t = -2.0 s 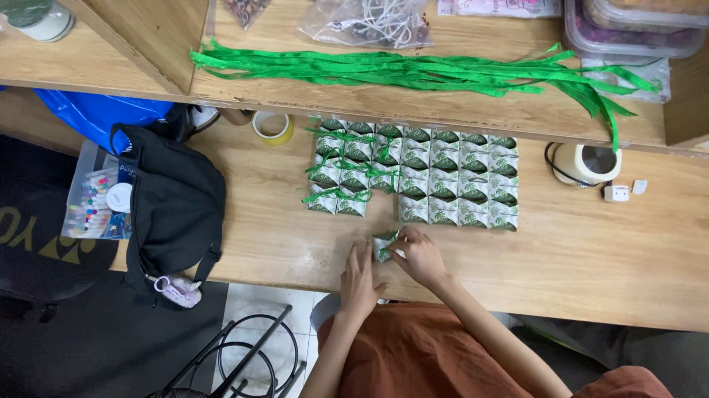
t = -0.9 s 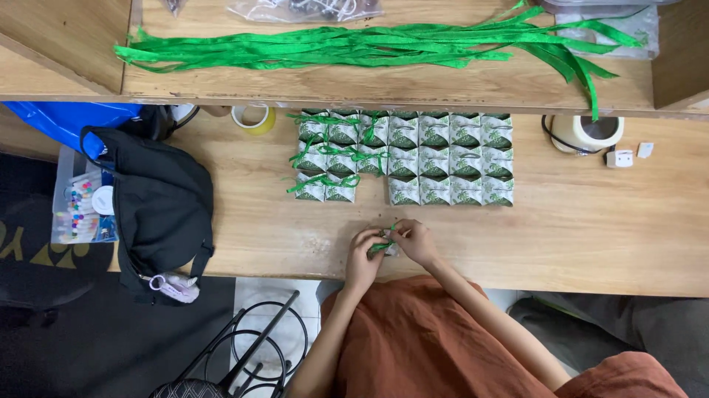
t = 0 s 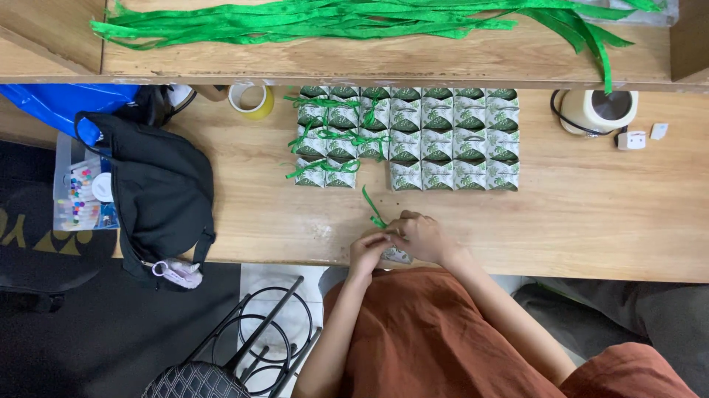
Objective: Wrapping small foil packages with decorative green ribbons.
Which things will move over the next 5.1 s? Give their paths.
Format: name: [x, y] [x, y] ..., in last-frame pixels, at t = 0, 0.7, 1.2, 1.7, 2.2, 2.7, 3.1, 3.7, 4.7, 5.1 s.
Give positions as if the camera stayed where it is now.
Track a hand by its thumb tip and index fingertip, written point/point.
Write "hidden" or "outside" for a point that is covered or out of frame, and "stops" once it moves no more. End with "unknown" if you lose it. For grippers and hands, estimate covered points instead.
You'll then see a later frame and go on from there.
small green and white leaf-print package: [395, 251] [393, 237] [384, 226] [391, 228] [400, 230] [396, 222] [395, 212] [384, 204] [375, 185] [375, 185]
green satin ribbon: [376, 214] [380, 215] [382, 212] [382, 212] [397, 217] [407, 213] [427, 211] [485, 189] [463, 221] [435, 163]
left hand: [390, 241]/[388, 235] [395, 236]/[392, 227] [392, 233]/[391, 223] [387, 229]/[386, 223] [388, 227]/[387, 223] [381, 220]/[380, 215] [379, 212]/[378, 208] [374, 207]/[377, 201] [434, 215]/[437, 170] [310, 193]/[328, 193]
right hand: [392, 238]/[388, 232] [403, 228]/[401, 226] [401, 227]/[400, 223] [398, 231]/[402, 229] [416, 228]/[416, 228] [438, 219]/[439, 223] [459, 219]/[460, 222] [508, 195]/[505, 194] [454, 224]/[446, 217] [534, 146]/[508, 134]

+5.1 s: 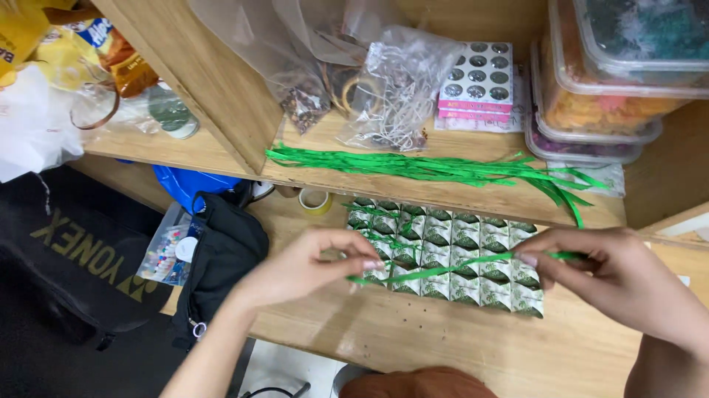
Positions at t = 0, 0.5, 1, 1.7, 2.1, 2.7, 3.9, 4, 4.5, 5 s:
green satin ribbon: [460, 265] [467, 211] [433, 155] [406, 167] hidden hidden hidden hidden hidden hidden
left hand: [369, 267]/[381, 271] [421, 233]/[439, 168] [308, 165]/[317, 154] [270, 152]/[295, 145] [298, 178]/[311, 144] [395, 310]/[405, 312] [391, 298]/[402, 309] [391, 298]/[400, 309] [393, 299]/[404, 308] [389, 293]/[419, 320]
right hand: [537, 267]/[518, 255] [493, 216]/[476, 197] [524, 162]/[520, 151] [532, 189]/[508, 166] [598, 229]/[599, 214] [430, 274]/[428, 259] [547, 322]/[540, 326] [546, 323]/[539, 327] [542, 320]/[537, 326] [547, 322]/[556, 333]

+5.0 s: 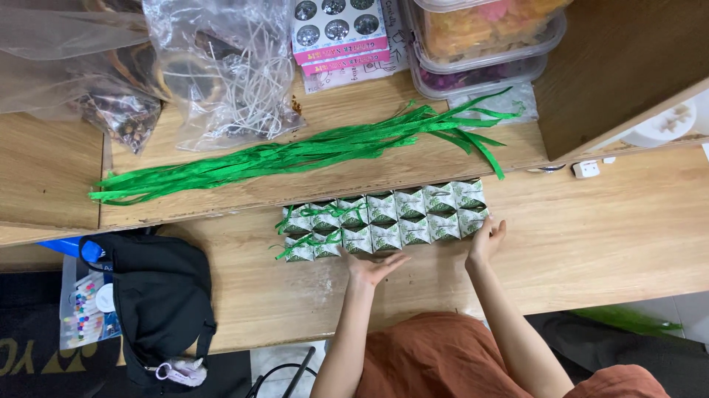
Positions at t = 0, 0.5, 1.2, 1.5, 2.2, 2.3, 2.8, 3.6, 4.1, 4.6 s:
small green and white leaf-print package: [352, 212] [352, 212] [352, 212] [352, 212] [337, 300] [347, 295] [378, 316] [355, 281] [360, 275] [359, 273]
green satin ribbon: [350, 209] [350, 209] [350, 209] [350, 209] [328, 288] [335, 282] [371, 275] [349, 257] [358, 252] [358, 253]
left hand: [338, 248]/[378, 259] [356, 240]/[406, 245] [334, 252]/[374, 250] [316, 277]/[347, 273] [355, 310]/[331, 270] [360, 304]/[344, 272] [379, 318]/[376, 285] [375, 287]/[357, 260] [378, 285]/[364, 257] [372, 279]/[360, 258]
right hand: [491, 214]/[502, 219] [488, 217]/[498, 222] [376, 216]/[373, 203] [339, 213]/[335, 207] [336, 296]/[326, 282] [348, 284]/[352, 264] [400, 218]/[409, 221] [370, 266]/[371, 260] [380, 258]/[379, 252] [384, 257]/[387, 254]

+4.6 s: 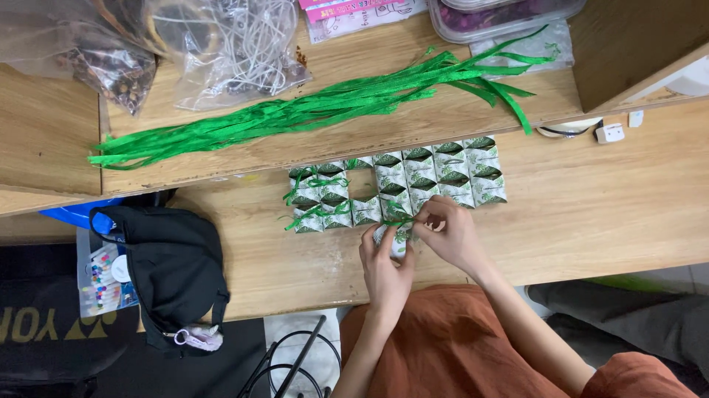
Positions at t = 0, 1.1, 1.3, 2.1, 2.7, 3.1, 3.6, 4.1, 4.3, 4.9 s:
small green and white leaf-print package: [394, 240] [377, 260] stops
green satin ribbon: [397, 219] [423, 199] [463, 236] [467, 213] [426, 193] [334, 96] [304, 69] [328, 79] [329, 83] [341, 88]
left hand: [408, 246]/[395, 225] [423, 248]/[424, 217] [447, 261]/[442, 226] [459, 295]/[473, 285] [313, 280]/[328, 277] [83, 175]/[89, 155] [91, 132]/[97, 122] [98, 142]/[119, 140] [92, 139]/[116, 138] [72, 187]/[93, 138]
right hand: [420, 224]/[423, 221] [446, 215]/[434, 206] [444, 218]/[430, 204] [468, 189]/[461, 178] [536, 147]/[517, 139] [514, 105]/[500, 86] [521, 66]/[521, 48] [544, 71]/[539, 46] [558, 50]/[549, 35] [606, 69]/[572, 36]

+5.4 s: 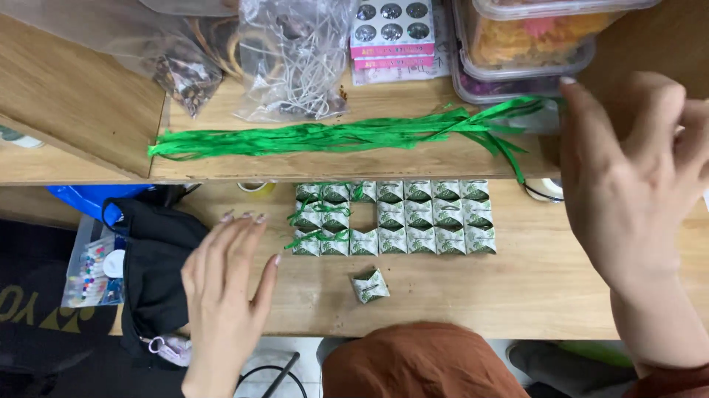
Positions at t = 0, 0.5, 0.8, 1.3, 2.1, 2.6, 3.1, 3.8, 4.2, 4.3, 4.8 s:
small green and white leaf-print package: [369, 286] [369, 286] [377, 283] [374, 253] [365, 220] stops
small green and white leaf-print package: [362, 191] [362, 191] [362, 191] [362, 191] [362, 191] [362, 191] [362, 191] [361, 198] [433, 270] [437, 271] [411, 263]
green satin ribbon: [358, 191] [358, 191] [358, 191] [358, 191] [358, 191] [358, 191] [358, 191] [367, 195] [440, 246] [445, 246] [430, 243]
left hand: [275, 259]/[259, 222] [300, 281]/[284, 253] [356, 321]/[350, 303] [354, 343]/[346, 330] [345, 367]/[336, 361] [344, 365]/[335, 359] [350, 328]/[342, 314] [357, 300]/[325, 260] [448, 300]/[425, 233] [455, 302]/[426, 238] [432, 283]/[418, 244]
right hand: [579, 141]/[568, 106] [496, 203]/[494, 187] [390, 294]/[378, 281] [379, 245]/[376, 245] [375, 209]/[376, 204] [375, 188]/[373, 185] [377, 186]/[379, 183] [381, 194]/[384, 185] [449, 254]/[445, 238] [455, 258]/[452, 240] [440, 281]/[447, 270]

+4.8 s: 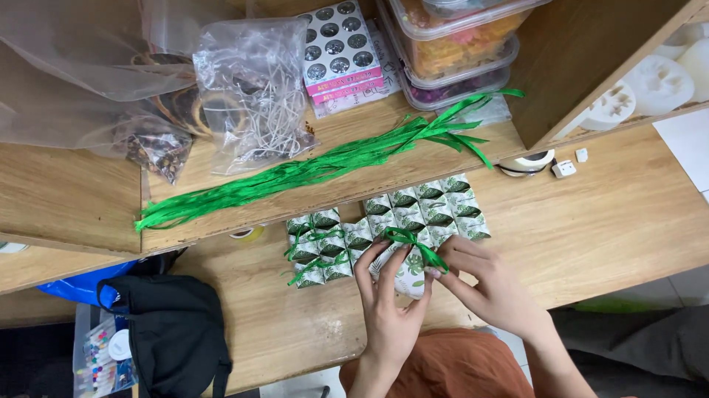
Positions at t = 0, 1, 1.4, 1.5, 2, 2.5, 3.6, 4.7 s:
small green and white leaf-print package: [404, 269] [410, 277] [411, 273] [410, 273] [406, 269] [410, 247] [356, 216] [349, 209]
green satin ribbon: [417, 245] [411, 245] [404, 242] [405, 243] [408, 235] [409, 228] [512, 247] [447, 240]
left hand: [429, 282]/[405, 249] [433, 284]/[405, 250] [432, 287]/[412, 246] [432, 286]/[413, 246] [430, 275]/[409, 243] [421, 267]/[415, 251] [347, 210]/[343, 203] [427, 248]/[440, 229]
right hand: [436, 279]/[440, 267] [427, 258]/[422, 249] [428, 250]/[423, 242] [428, 249]/[424, 241] [429, 251]/[429, 248] [432, 256]/[436, 248] [535, 218]/[530, 218] [460, 230]/[455, 229]

